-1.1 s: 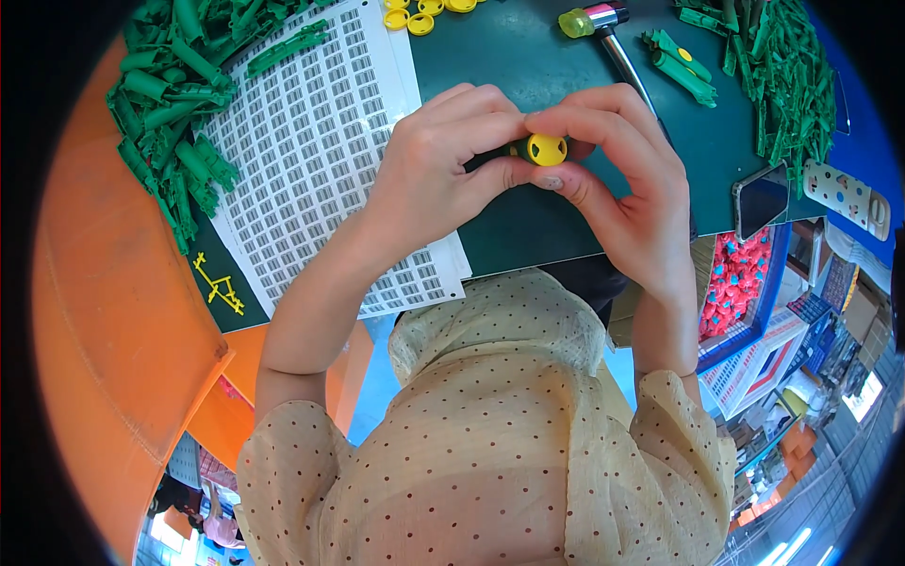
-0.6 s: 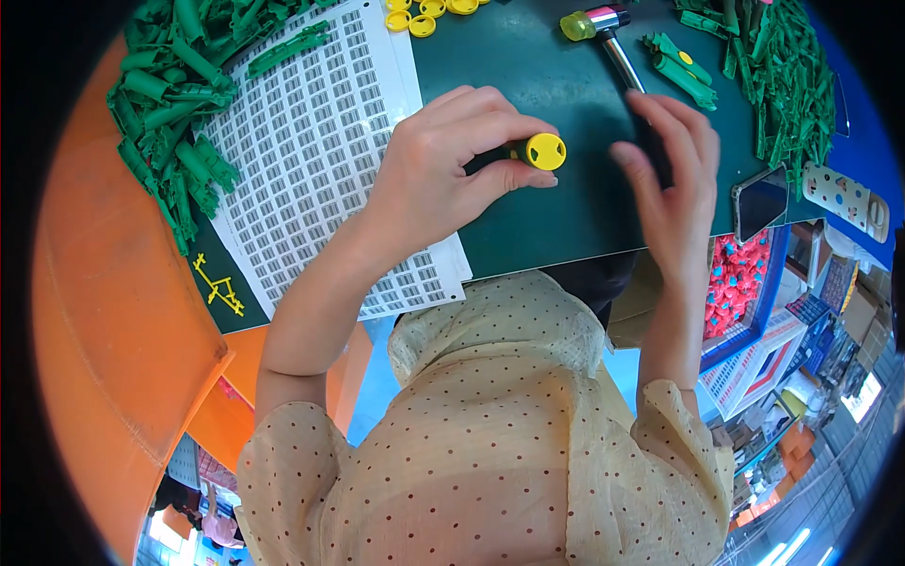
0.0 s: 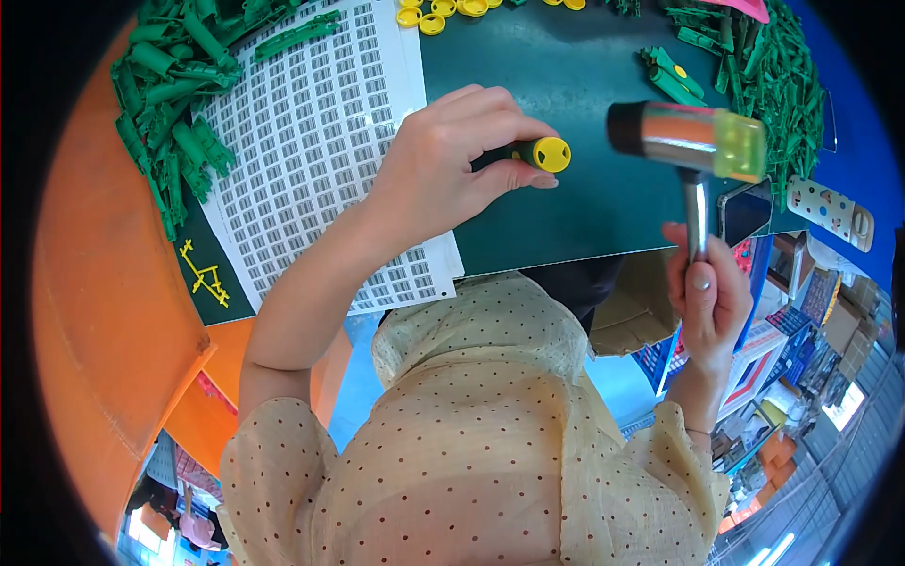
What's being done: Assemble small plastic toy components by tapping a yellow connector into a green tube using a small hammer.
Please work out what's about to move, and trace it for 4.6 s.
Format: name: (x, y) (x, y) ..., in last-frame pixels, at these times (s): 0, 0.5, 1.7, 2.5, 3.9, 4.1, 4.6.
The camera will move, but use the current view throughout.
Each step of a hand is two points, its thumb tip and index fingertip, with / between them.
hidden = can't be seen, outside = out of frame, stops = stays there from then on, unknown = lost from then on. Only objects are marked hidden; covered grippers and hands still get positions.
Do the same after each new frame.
small hammer with black handle: (696, 212) (719, 213) (631, 134) stops
green plastic tube: (679, 89) (679, 89) (679, 89) (531, 161) (518, 122) (524, 132) (505, 125)
round yellow connector: hidden hidden hidden hidden (490, 19) (549, 102) (509, 93)
left hand: (524, 171)/(553, 138) (525, 176)/(549, 145) (514, 171)/(520, 151) (478, 132)/(502, 102) (525, 145)/(527, 98) (515, 151)/(523, 107) (511, 151)/(519, 107)
right hand: (701, 267)/(677, 225) (689, 259)/(683, 210) (697, 147)/(709, 131) (509, 198)/(545, 168) (505, 37)/(502, 18) (568, 121)/(559, 96) (686, 123)/(688, 103)

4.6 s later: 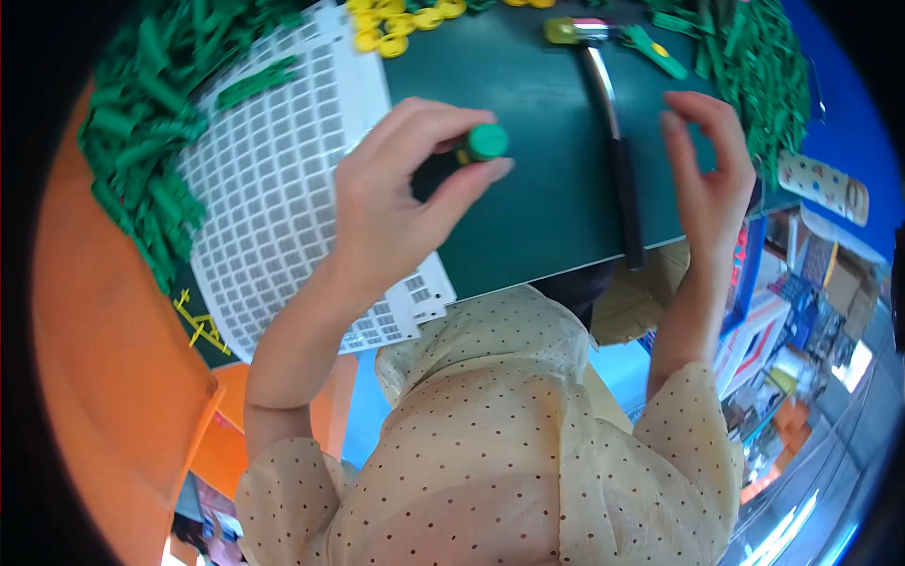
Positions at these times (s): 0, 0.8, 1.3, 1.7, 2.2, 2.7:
green plastic tube: (482, 143) (473, 163) (477, 163) (480, 169) (474, 164) (432, 170)
round yellow connector: (483, 111) (417, 109) stops
black smartphone: (739, 196) (733, 185) (738, 190) (732, 188) (744, 198) (766, 219)
left hand: (491, 171)/(495, 126) (487, 188)/(489, 141) (490, 190)/(493, 145) (491, 193)/(496, 152) (484, 187)/(489, 148) (428, 175)/(402, 124)
right hand: (673, 119)/(674, 97) (728, 164)/(774, 189) (723, 177)/(770, 200) (726, 163)/(761, 197) (735, 175)/(754, 160) (456, 132)/(432, 101)

